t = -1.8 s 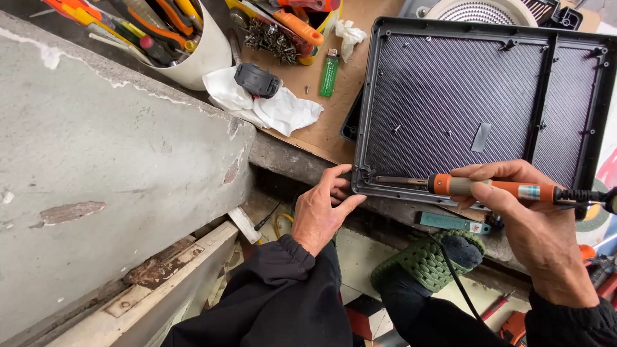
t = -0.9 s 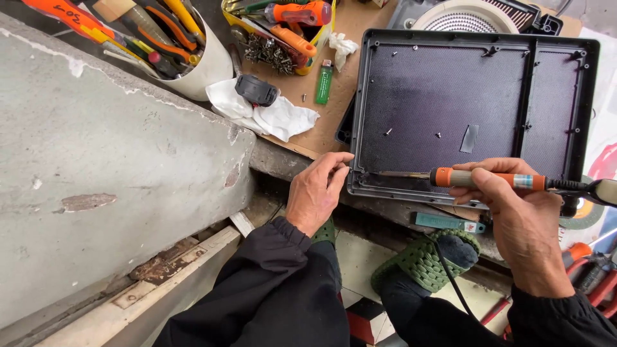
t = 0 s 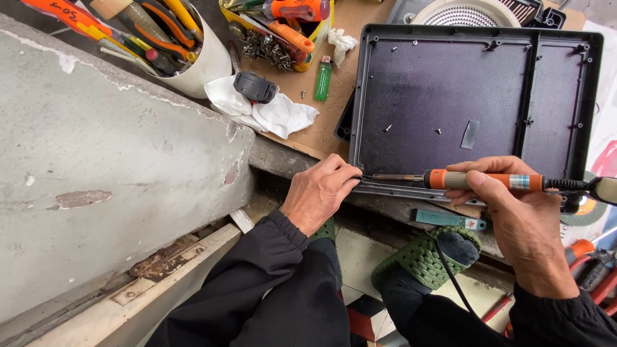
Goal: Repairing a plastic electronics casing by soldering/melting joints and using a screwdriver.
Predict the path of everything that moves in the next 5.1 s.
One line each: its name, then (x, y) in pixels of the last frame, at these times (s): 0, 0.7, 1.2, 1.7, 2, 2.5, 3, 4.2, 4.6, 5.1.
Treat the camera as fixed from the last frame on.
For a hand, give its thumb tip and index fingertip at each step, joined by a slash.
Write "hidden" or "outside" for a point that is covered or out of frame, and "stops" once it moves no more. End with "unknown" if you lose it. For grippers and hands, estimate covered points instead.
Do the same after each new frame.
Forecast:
right hand: (469, 173)/(461, 174) (463, 175)/(455, 174) (464, 176)/(456, 172) (471, 185)/(467, 180) (461, 187)/(458, 185) (462, 188)/(461, 186) (466, 187)/(462, 185) (462, 183)/(460, 183) stops

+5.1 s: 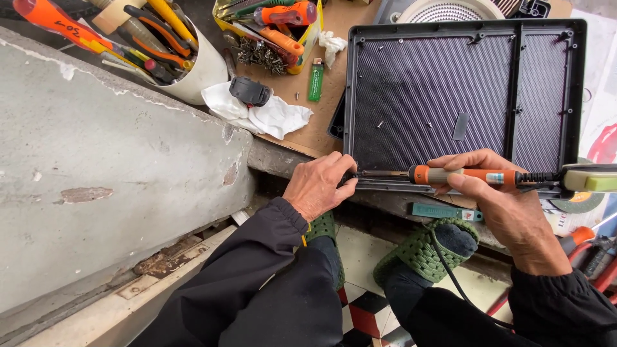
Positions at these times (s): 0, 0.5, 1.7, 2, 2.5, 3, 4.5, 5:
orange and grey soldering iron: (449, 175) (448, 176) (445, 182) (444, 184) (445, 183) (480, 189) (448, 186) (428, 176)
black plastic casing cover: (464, 110) (463, 111) (465, 111) (464, 111) (465, 113) (470, 111) (468, 122) (450, 127)
left hand: (352, 176)/(349, 170) (352, 176)/(351, 171) (352, 178)/(352, 171) (353, 178)/(353, 173) (353, 179)/(354, 174) (355, 180)/(353, 171) (350, 192)/(344, 172) (351, 194)/(336, 174)
right hand: (449, 175)/(448, 175) (448, 177)/(447, 175) (443, 186)/(441, 182) (442, 186)/(441, 184) (444, 186)/(441, 184) (479, 189)/(474, 184) (448, 188)/(444, 185) (422, 183)/(413, 173)

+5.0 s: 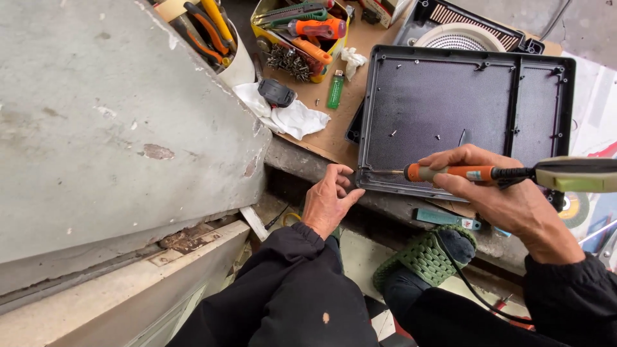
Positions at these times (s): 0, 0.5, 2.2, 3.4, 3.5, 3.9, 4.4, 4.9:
orange and grey soldering iron: (441, 173) (427, 156) outside outside outside outside outside outside
black plastic casing cover: (465, 128) (457, 132) outside outside outside outside outside outside
left hand: (362, 193)/(349, 174) (362, 191)/(349, 171) (340, 102)/(343, 103) (508, 236)/(497, 229) (509, 233)/(497, 227) (512, 235)/(498, 229) (525, 237)/(506, 226) (487, 240)/(460, 221)
right hand: (436, 177)/(427, 170) (410, 161)/(404, 157) outside outside outside outside outside outside

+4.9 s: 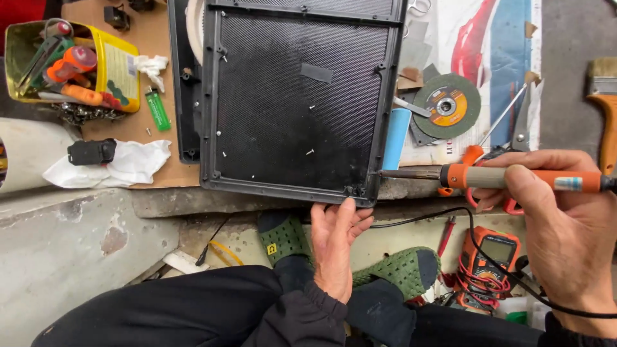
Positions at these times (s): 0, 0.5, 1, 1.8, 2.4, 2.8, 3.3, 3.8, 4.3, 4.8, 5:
orange and grey soldering iron: (506, 178) (480, 180) (477, 186) (466, 191) (465, 192) (468, 194) (460, 195) (460, 195) (522, 249) (477, 315) (450, 300)
black plastic casing cover: (301, 87) (286, 95) (286, 93) (278, 93) (275, 94) (276, 94) (266, 96) (264, 98) (186, 179) (130, 327) outside
left hand: (348, 206)/(333, 186) (356, 208)/(341, 184) (359, 202)/(342, 183) (360, 205)/(340, 182) (358, 204)/(339, 180) (358, 203)/(342, 184) (357, 205)/(343, 185) (356, 205)/(343, 183) (342, 200)/(351, 188) (357, 197)/(365, 188) (354, 201)/(358, 186)
right hand: (513, 170)/(515, 166) (483, 167)/(485, 171) (480, 175)/(490, 173) (469, 181)/(477, 179) (468, 181)/(475, 179) (470, 183)/(478, 177) (465, 182)/(463, 180) (463, 187)/(467, 177) (538, 259)/(529, 248) (461, 318)/(484, 308) (437, 310)/(458, 286)

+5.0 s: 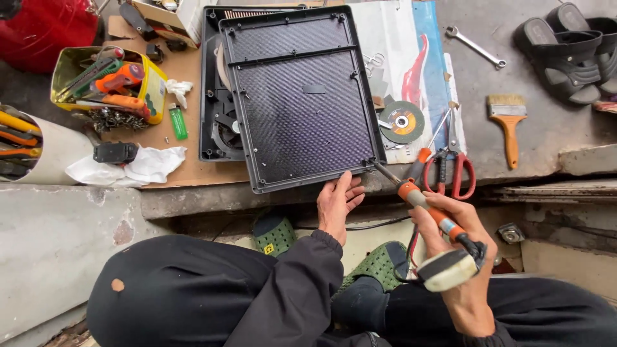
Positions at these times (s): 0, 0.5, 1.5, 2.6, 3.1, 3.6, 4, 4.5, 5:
orange and grey soldering iron: (424, 206) (408, 199) (408, 196) (409, 208) (403, 206) (406, 208) (403, 207) stops
left hand: (348, 176)/(347, 174) (347, 177)/(348, 175) (346, 177)/(347, 175) (329, 194)/(314, 185) (331, 193)/(314, 185) (329, 191)/(314, 190) stops
right hand: (417, 213)/(427, 197) (399, 206)/(409, 193) (400, 205)/(412, 190) (410, 218)/(411, 205) (403, 218)/(402, 201) (408, 221)/(406, 203) (405, 222)/(405, 202) (406, 219)/(405, 201) (403, 218)/(400, 198)

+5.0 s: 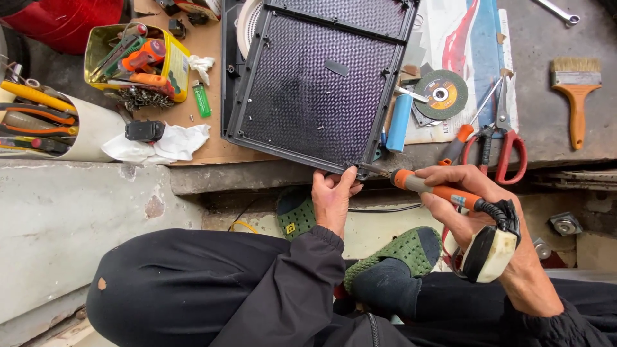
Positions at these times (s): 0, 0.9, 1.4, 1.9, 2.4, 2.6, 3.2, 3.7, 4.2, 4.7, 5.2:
orange and grey soldering iron: (427, 187) (430, 185) (425, 184) (421, 178) (421, 178) (422, 177) (427, 159) (428, 159) (458, 166) (429, 173) (425, 161)
left hand: (351, 169)/(338, 170) (351, 169)/(337, 168) (349, 171)/(337, 165) (347, 181)/(344, 169) (347, 174)/(348, 165) (348, 173)/(350, 164) (355, 186)/(352, 168) (353, 177)/(353, 162) (346, 180)/(342, 166) (332, 175)/(329, 167) (334, 173)/(338, 167)
right hand: (430, 201)/(427, 179) (432, 194)/(432, 182) (429, 201)/(422, 173) (424, 199)/(417, 170) (426, 198)/(417, 169) (426, 197)/(418, 167) (430, 173)/(421, 150) (432, 169)/(426, 150) (454, 177)/(460, 160) (430, 184)/(432, 158) (426, 166)/(433, 151)

